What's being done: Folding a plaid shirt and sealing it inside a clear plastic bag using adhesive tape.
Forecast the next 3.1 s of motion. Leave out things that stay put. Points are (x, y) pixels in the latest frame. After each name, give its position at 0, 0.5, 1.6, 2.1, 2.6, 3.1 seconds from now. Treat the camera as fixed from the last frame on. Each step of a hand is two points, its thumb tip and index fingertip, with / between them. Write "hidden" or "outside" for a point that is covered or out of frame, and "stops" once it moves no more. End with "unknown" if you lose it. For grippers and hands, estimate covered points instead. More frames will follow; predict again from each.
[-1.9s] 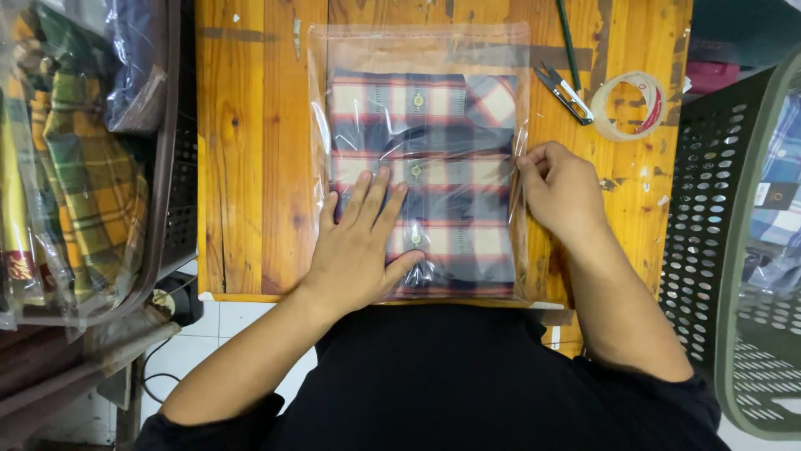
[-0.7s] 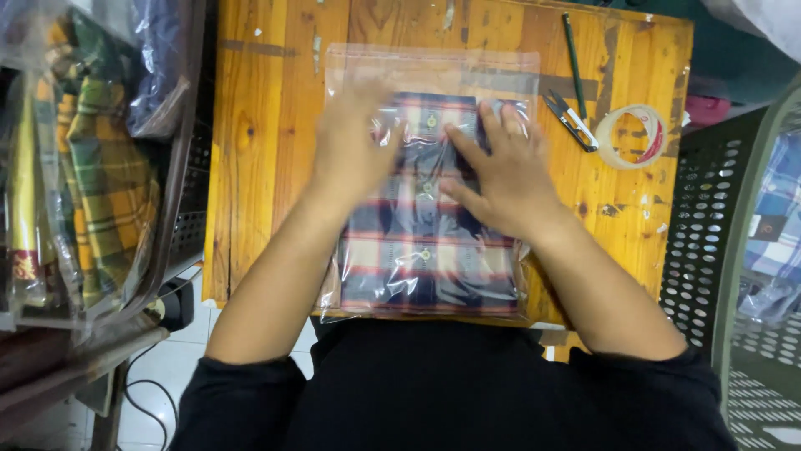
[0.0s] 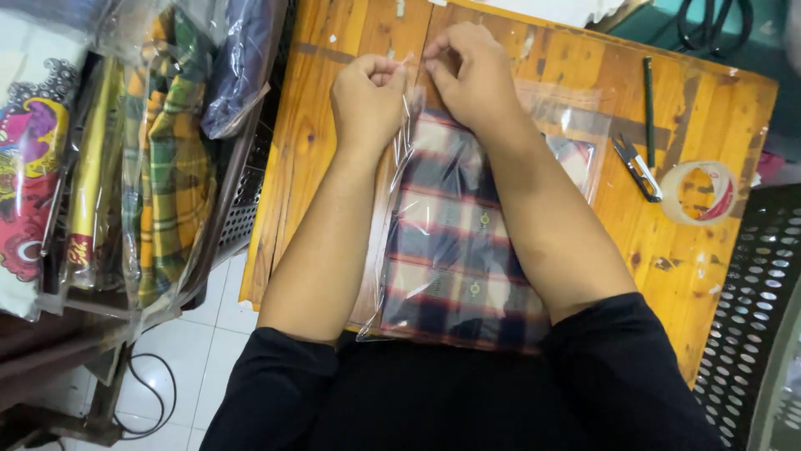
left hand: (401, 70)/(403, 77) (402, 59)/(410, 64) (411, 76)/(417, 64) (419, 79)/(424, 66) (408, 76)/(420, 60) (401, 62)/(407, 65)
right hand: (433, 60)/(430, 57) (410, 71)/(414, 58) (417, 70)/(417, 63) (427, 66)/(431, 67) (447, 43)/(442, 51) (495, 9)/(493, 21)

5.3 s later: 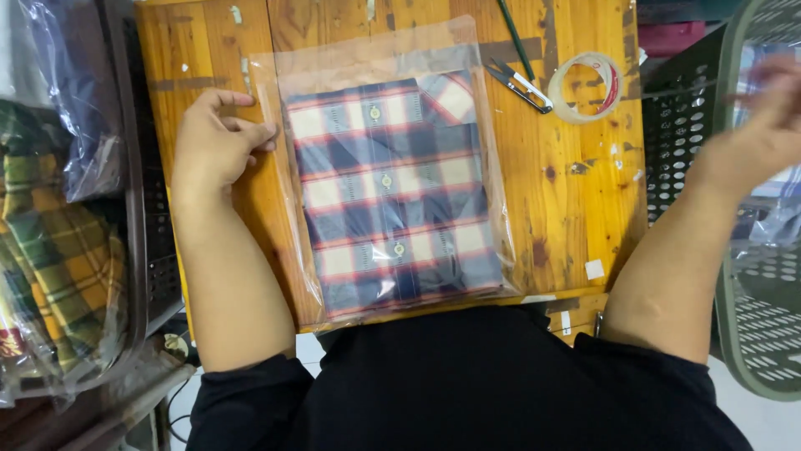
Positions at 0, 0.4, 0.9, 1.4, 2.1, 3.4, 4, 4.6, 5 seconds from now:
left hand: (271, 126)/(251, 105) (276, 143)/(258, 119) (269, 117)/(248, 98) (259, 99)/(245, 76) (256, 88)/(257, 88) (331, 86)/(330, 37) (340, 72)/(342, 77) (336, 75)/(335, 85) (241, 65)/(242, 89)
right hand: (750, 80)/(739, 68) (704, 68)/(732, 88) (492, 93)/(497, 75) (474, 65)/(474, 53) (469, 56)/(468, 57) (424, 77)/(424, 35) (396, 79)/(407, 65) (394, 83)/(407, 72) (484, 30)/(488, 10)

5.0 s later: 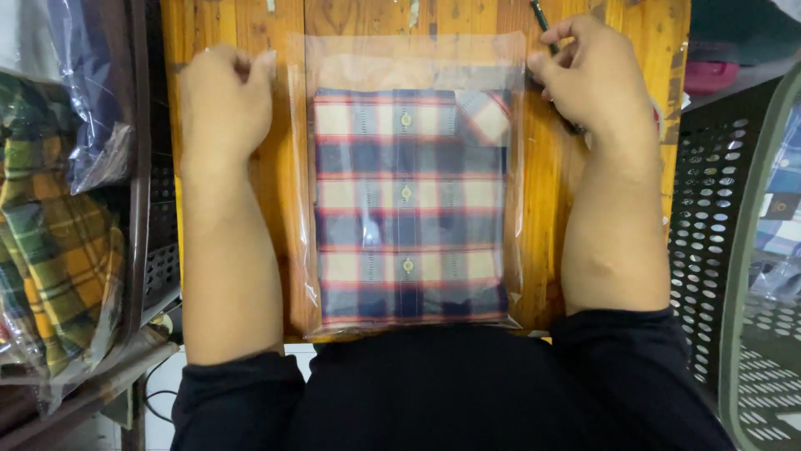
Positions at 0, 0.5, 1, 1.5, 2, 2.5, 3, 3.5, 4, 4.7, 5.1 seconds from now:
left hand: (275, 61)/(273, 86) (295, 93)/(290, 96) (297, 89)/(287, 73) (297, 92)/(291, 85) (295, 91)/(296, 80) (289, 91)/(295, 81) (289, 82)/(289, 75) (286, 80)/(289, 75) (283, 86)/(291, 82) (286, 76)/(288, 82) (291, 92)/(289, 74)
right hand: (538, 58)/(545, 37) (518, 86)/(519, 61) (513, 87)/(518, 69) (512, 92)/(517, 87) (519, 84)/(517, 75) (517, 77)/(517, 63) (514, 75)/(518, 70) (513, 74)/(511, 74) (516, 73)/(516, 69) (506, 69)/(519, 77) (513, 74)/(519, 66)

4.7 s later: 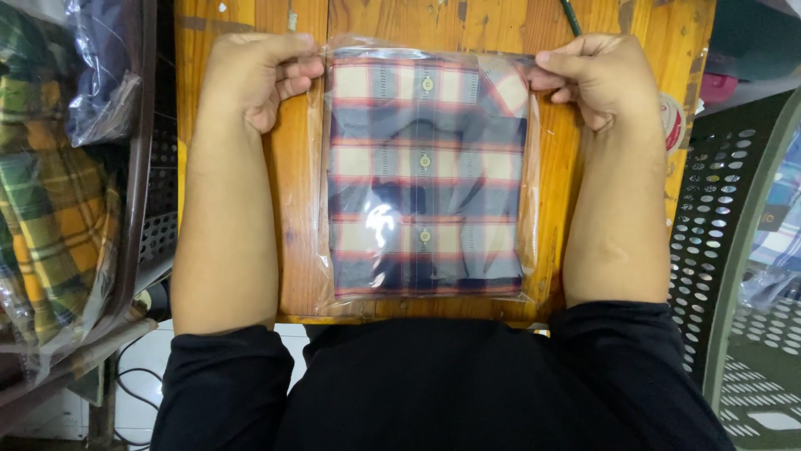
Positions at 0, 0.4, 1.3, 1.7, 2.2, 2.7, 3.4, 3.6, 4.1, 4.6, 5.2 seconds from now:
left hand: (309, 37)/(309, 45) (313, 56)/(311, 37) (317, 64)/(313, 41) (314, 68)/(314, 39) (310, 69)/(307, 35) (315, 72)/(304, 36) (318, 79)/(301, 40) (292, 77)/(298, 39) (331, 53)/(323, 36) (344, 101)/(325, 64) (294, 280)/(317, 283)
right hand: (537, 54)/(549, 63) (542, 59)/(549, 52) (544, 80)/(544, 56) (547, 83)/(545, 56) (544, 87)/(543, 55) (539, 86)/(542, 51) (539, 88)/(540, 51) (542, 88)/(541, 47) (495, 71)/(485, 35) (509, 119)/(512, 94) (552, 240)/(553, 256)

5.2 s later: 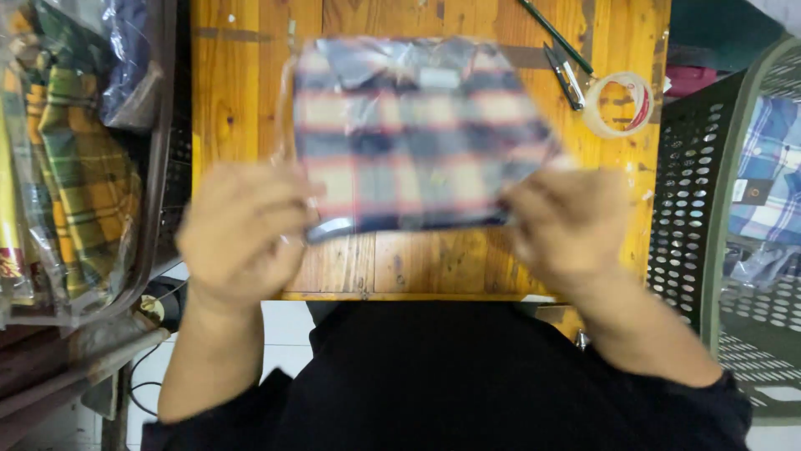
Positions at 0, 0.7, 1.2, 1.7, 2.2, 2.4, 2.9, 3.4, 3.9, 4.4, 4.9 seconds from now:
plaid shirt in clear plastic bag: (416, 138) (406, 161) (406, 161) (404, 161) (407, 164) (401, 160) (403, 169) (412, 167) stops
roll of clear adhesive tape: (618, 104) (618, 104) (618, 104) (618, 104) (618, 104) (618, 104) (618, 104) (601, 79) (426, 99) (443, 114) (461, 145)
left hand: (290, 212)/(311, 221) (431, 216)/(403, 147) (434, 213)/(406, 144) (430, 219)/(408, 145) (485, 119)/(490, 72) (485, 119)/(486, 71) (481, 121)/(484, 73) (472, 105)/(474, 53) (444, 147)/(412, 47) (466, 163)/(434, 76) (468, 161)/(462, 128)
right hand: (520, 188)/(522, 202) (413, 247)/(432, 165) (407, 245)/(423, 164) (411, 243)/(425, 165) (408, 250)/(435, 164) (406, 248)/(434, 164) (554, 139)/(568, 113) (597, 119)/(607, 117) (449, 143)/(448, 116) (470, 139)/(460, 129) (494, 124)/(470, 127)

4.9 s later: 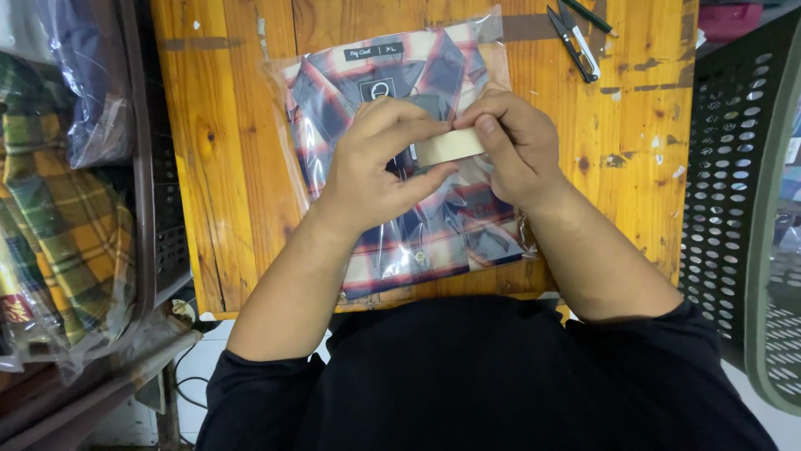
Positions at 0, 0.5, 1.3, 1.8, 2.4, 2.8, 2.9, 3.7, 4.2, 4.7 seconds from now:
roll of clear adhesive tape: (449, 147) (454, 146) (457, 171) (458, 172) (458, 166) (458, 165) (457, 165) (458, 159) stops
left hand: (458, 164)/(447, 129) (451, 163)/(450, 129) (450, 178)/(461, 136) (454, 184)/(446, 146) (453, 182)/(450, 137) (455, 181)/(453, 132) (454, 182)/(451, 137) (453, 183)/(450, 129) (451, 180)/(451, 124) (451, 180)/(448, 136)
right hand: (484, 120)/(459, 124) (481, 120)/(457, 123) (465, 105)/(442, 106) (462, 107)/(439, 111) (466, 104)/(443, 106) (467, 103)/(444, 103) (466, 103)/(443, 104) (468, 101)/(445, 98) stops

